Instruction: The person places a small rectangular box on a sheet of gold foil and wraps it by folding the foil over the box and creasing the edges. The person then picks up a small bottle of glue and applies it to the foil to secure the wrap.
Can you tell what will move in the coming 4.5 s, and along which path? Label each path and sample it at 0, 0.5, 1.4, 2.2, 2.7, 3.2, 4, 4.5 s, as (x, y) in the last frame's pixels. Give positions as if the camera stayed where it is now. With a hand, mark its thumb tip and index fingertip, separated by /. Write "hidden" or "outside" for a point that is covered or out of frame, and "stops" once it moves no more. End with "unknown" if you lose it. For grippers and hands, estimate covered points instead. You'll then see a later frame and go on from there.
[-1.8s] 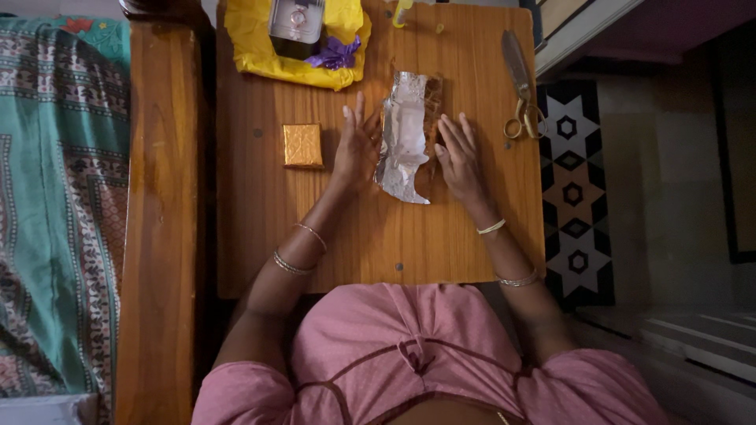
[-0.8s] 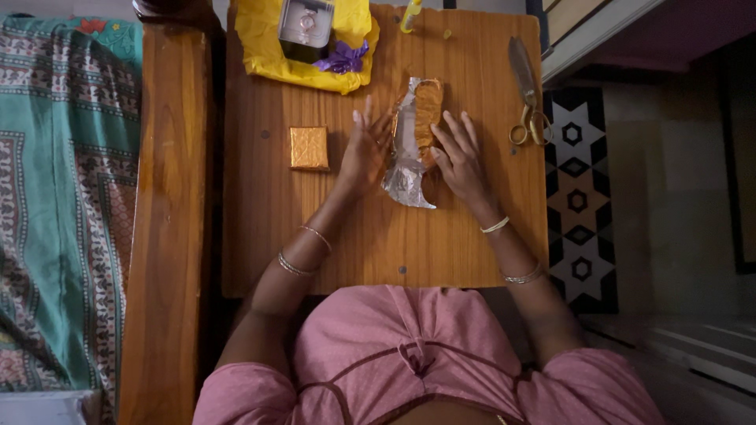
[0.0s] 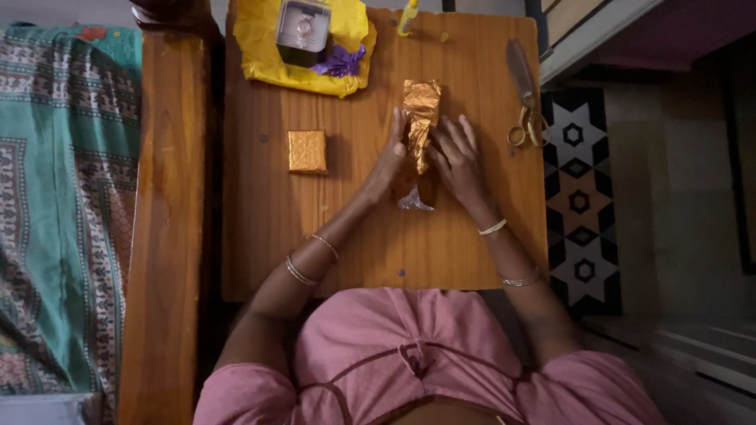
left hand: (397, 147)/(394, 107) (429, 158)/(413, 120) (440, 150)/(426, 120) (419, 150)/(420, 123) (419, 164)/(421, 119) (421, 173)/(422, 119) (415, 176)/(425, 115) (413, 177)/(425, 113)
right hand: (434, 148)/(434, 126) (434, 150)/(435, 131) (434, 151)/(433, 127) (427, 162)/(433, 129) (416, 175)/(433, 126) (413, 182)/(432, 126) (436, 184)/(423, 174) (433, 190)/(423, 184)

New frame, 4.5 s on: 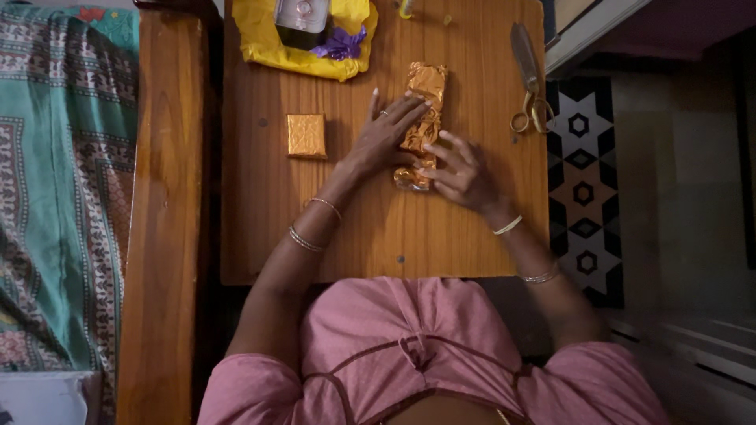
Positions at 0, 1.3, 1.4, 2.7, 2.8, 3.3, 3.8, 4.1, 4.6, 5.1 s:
gold foil sheet with silver backing: (422, 129) (428, 116) (428, 116) (431, 116) (430, 115) (432, 116) (432, 117) (436, 118) (419, 133) (424, 134)
left hand: (415, 167)/(428, 101) (423, 153)/(425, 108) (423, 151)/(425, 119) (428, 141)/(429, 109) (427, 140)/(422, 105) (425, 129)/(423, 120) (436, 163)/(429, 135) (439, 164)/(429, 132) (421, 148)/(420, 132) (423, 153)/(420, 130)
right hand: (435, 180)/(425, 174) (442, 141)/(442, 135) (441, 140)/(443, 135) (433, 144)/(437, 119) (432, 145)/(437, 121) (435, 141)/(439, 125) (440, 133)/(444, 126) (441, 132)/(446, 124) (429, 175)/(429, 163) (466, 154)/(471, 135)

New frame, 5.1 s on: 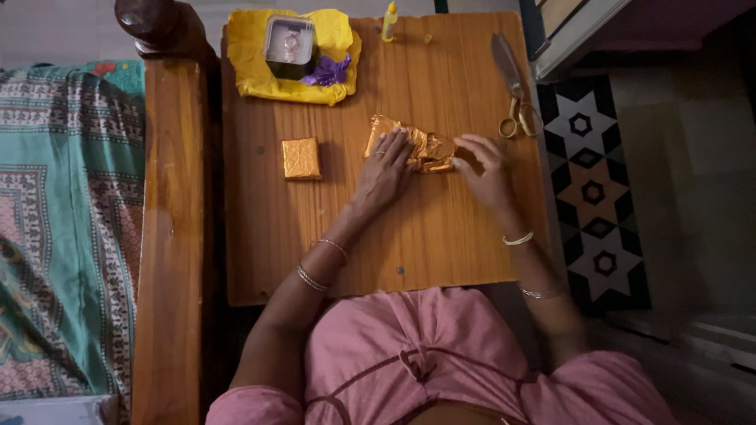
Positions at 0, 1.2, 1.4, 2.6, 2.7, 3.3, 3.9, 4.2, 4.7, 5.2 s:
gold foil sheet with silver backing: (412, 144) (415, 146) (413, 146) (412, 148) (413, 149) (419, 149) (421, 156) stops
left hand: (414, 162)/(409, 140) (414, 166)/(425, 143) (415, 166)/(423, 143) (419, 172)/(422, 144) (419, 174)/(420, 142) (411, 166)/(415, 140) (408, 171)/(406, 141) (382, 162)/(391, 136) (402, 169)/(400, 138) (395, 161)/(392, 141)
right hand: (455, 159)/(457, 140) (464, 158)/(467, 151) (466, 166)/(454, 161) (452, 145)/(451, 137) (444, 144)/(443, 134) (418, 122)/(409, 109) (419, 156)/(412, 139) (420, 161)/(412, 136) (425, 152)/(415, 132) (425, 154)/(416, 133)

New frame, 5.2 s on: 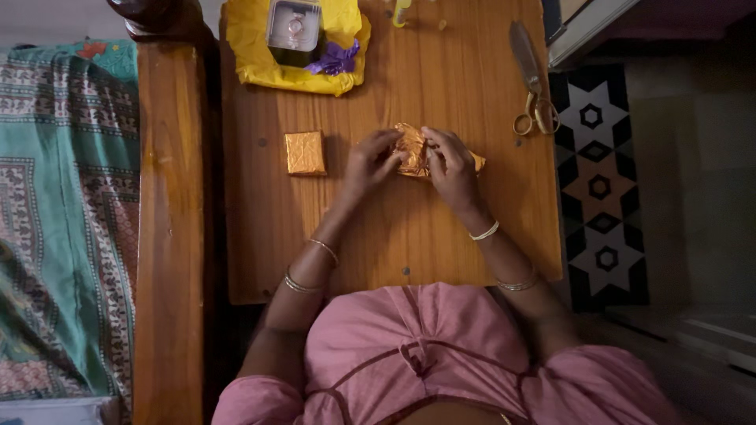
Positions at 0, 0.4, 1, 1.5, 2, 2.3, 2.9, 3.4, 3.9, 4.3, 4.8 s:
gold foil sheet with silver backing: (430, 155) (429, 155) (421, 151) (428, 143) (431, 133) stops
left hand: (402, 155)/(400, 134) (406, 160)/(403, 134) (379, 138)/(368, 110) (374, 138)/(358, 106) (425, 195)/(418, 162) (409, 176)/(397, 173) (381, 151)/(379, 125) (383, 161)/(390, 144) (384, 163)/(391, 141) (388, 161)/(391, 132) (379, 142)/(359, 119)
right hand: (433, 150)/(426, 127) (434, 149)/(426, 126) (439, 148)/(446, 124) (484, 120)/(491, 105) (434, 172)/(438, 141) (432, 185)/(424, 145) (433, 170)/(432, 133) (431, 161)/(440, 127) (435, 167)/(435, 134) (433, 173)/(435, 141) (489, 131)/(502, 103)

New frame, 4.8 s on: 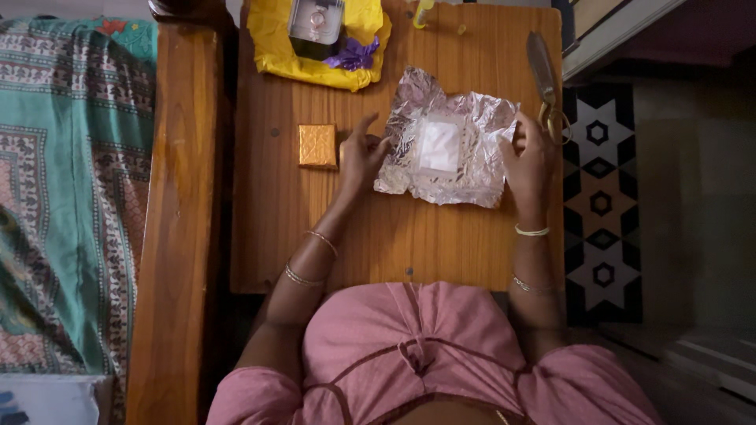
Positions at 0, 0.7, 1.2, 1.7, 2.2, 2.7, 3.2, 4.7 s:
gold foil sheet with silver backing: (446, 142) (437, 137) (437, 136) (443, 136) (442, 128) (440, 123) (438, 121) (430, 137)
small white rectangular box: (441, 146) (429, 139) (429, 139) (432, 140) (430, 141) (428, 127) (428, 127) (427, 136)
left hand: (393, 143)/(374, 119) (384, 127)/(382, 108) (387, 144)/(376, 108) (411, 155)/(412, 131) (410, 173)/(416, 157) (402, 161)/(398, 154) (402, 143)/(400, 130) (436, 179)/(444, 154)
right hand: (501, 140)/(516, 114) (487, 121)/(505, 94) (488, 123)/(504, 96) (452, 198)/(455, 168) (457, 178)/(457, 172) (457, 150)/(461, 143) (454, 143)/(462, 137) (436, 119)/(438, 114)

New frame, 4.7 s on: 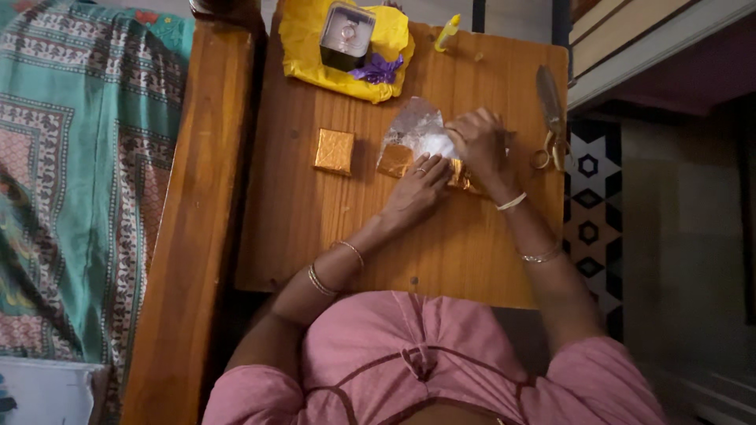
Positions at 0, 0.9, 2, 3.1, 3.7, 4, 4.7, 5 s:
gold foil sheet with silver backing: (439, 149) (441, 159) stops
left hand: (442, 190)/(451, 166) (432, 178)/(443, 161) (430, 176)/(437, 164) (443, 168)/(455, 152) (442, 175)/(461, 152) (442, 181)/(461, 155) (447, 175)/(463, 156) (447, 178)/(458, 152)
right hand: (447, 132)/(449, 128) (455, 152)/(445, 141) (460, 151)/(457, 140) (468, 148)/(457, 139) (472, 118)/(470, 103) (439, 135)/(432, 86) (431, 99)/(419, 56) (465, 111)/(461, 80)

